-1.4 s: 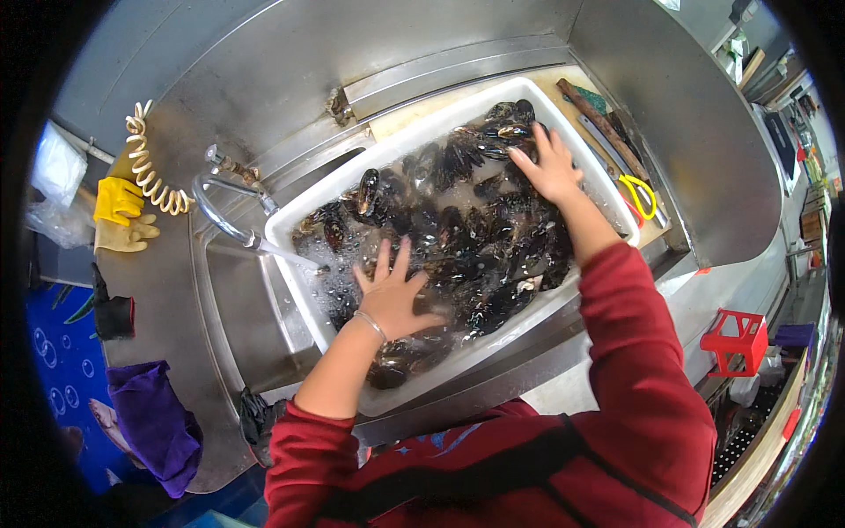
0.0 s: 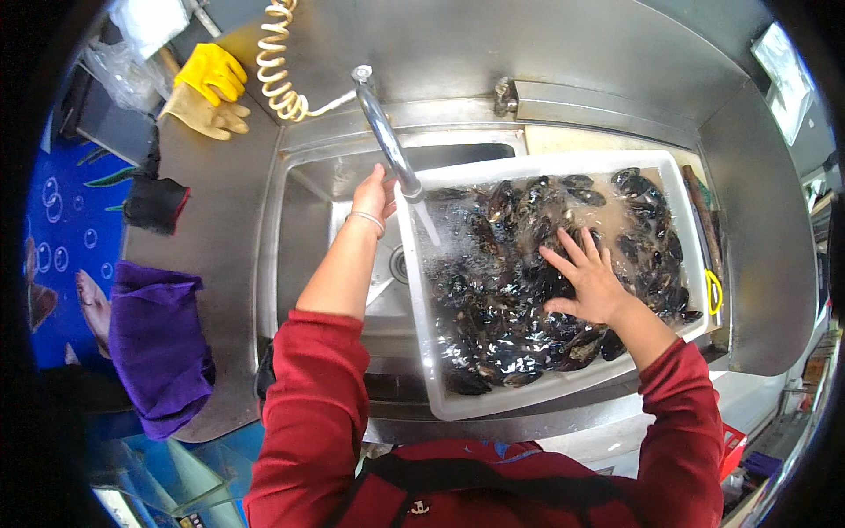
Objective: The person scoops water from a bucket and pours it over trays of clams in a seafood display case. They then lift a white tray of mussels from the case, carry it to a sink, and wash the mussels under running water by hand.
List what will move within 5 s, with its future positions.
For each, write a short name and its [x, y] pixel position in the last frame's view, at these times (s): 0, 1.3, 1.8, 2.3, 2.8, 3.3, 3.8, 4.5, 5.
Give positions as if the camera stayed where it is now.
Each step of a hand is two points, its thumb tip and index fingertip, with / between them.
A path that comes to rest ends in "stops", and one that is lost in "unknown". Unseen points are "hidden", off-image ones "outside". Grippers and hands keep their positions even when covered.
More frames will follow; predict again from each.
white tray of mussels: [554, 280] [553, 245] [593, 292] [610, 304] [610, 305] [606, 299] [598, 294] [587, 284] [584, 276]
left hand: [374, 161]/[386, 169] [399, 297]/[391, 294] [383, 322]/[377, 316] [386, 323]/[382, 318] [380, 322]/[376, 318] [375, 315]/[380, 306] [371, 306]/[375, 296] [372, 301]/[373, 288] [371, 297]/[364, 281]
right hand: [547, 300]/[547, 244] [681, 282]/[674, 288] [706, 323]/[700, 328] [725, 337]/[721, 340] [740, 335]/[740, 329] [745, 335]/[745, 331] [759, 330]/[757, 324] [766, 326]/[765, 319] [777, 322]/[778, 309]

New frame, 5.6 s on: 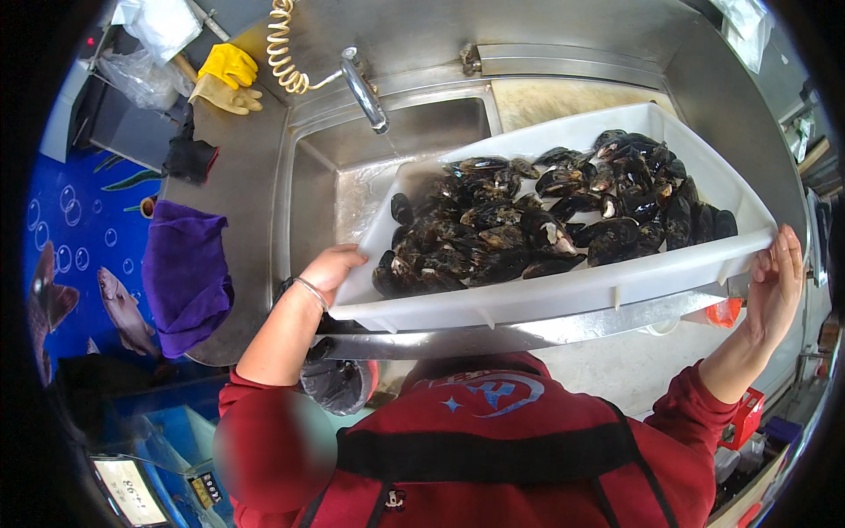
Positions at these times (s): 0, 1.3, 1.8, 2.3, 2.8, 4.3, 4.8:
white tray of mussels: [552, 222] [515, 214] [551, 177] [603, 166] [514, 311] stops
yellow plastic water scoop: hidden hidden hidden hidden hidden [486, 298] [360, 475]
left hand: [366, 258]/[373, 253] [376, 251]/[374, 230] [365, 166]/[365, 158] [316, 140]/[314, 131] [219, 138]/[220, 132] [448, 404]/[437, 392] [382, 452]/[387, 450]
right hand: [783, 241]/[780, 225] [682, 257]/[684, 255] [623, 64]/[631, 54] [674, 294]/[672, 293] [526, 222]/[532, 217] [568, 352]/[553, 334] [443, 421]/[411, 408]

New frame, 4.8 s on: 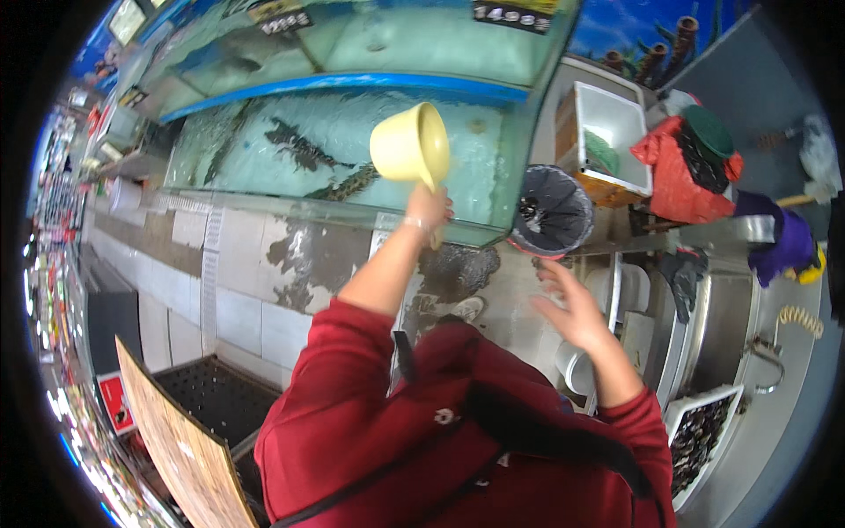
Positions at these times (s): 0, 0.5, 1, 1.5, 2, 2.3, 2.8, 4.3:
yellow plastic water scoop: [412, 149] [420, 176] [484, 152] [566, 126] [740, 274] [755, 296] [763, 286] [440, 141]
left hand: [451, 187]/[449, 191] [442, 203]/[439, 206] [497, 186]/[497, 191] [541, 155]/[539, 154] [721, 266]/[713, 266] [737, 299]/[732, 295] [730, 281]/[737, 271] [436, 163]/[437, 170]
right hand: [537, 302]/[550, 263] [598, 397]/[604, 385] [662, 396]/[657, 393] [599, 416]/[609, 409] [595, 434]/[603, 432] [579, 440]/[586, 439] [590, 433]/[596, 432] [621, 459]/[630, 452]

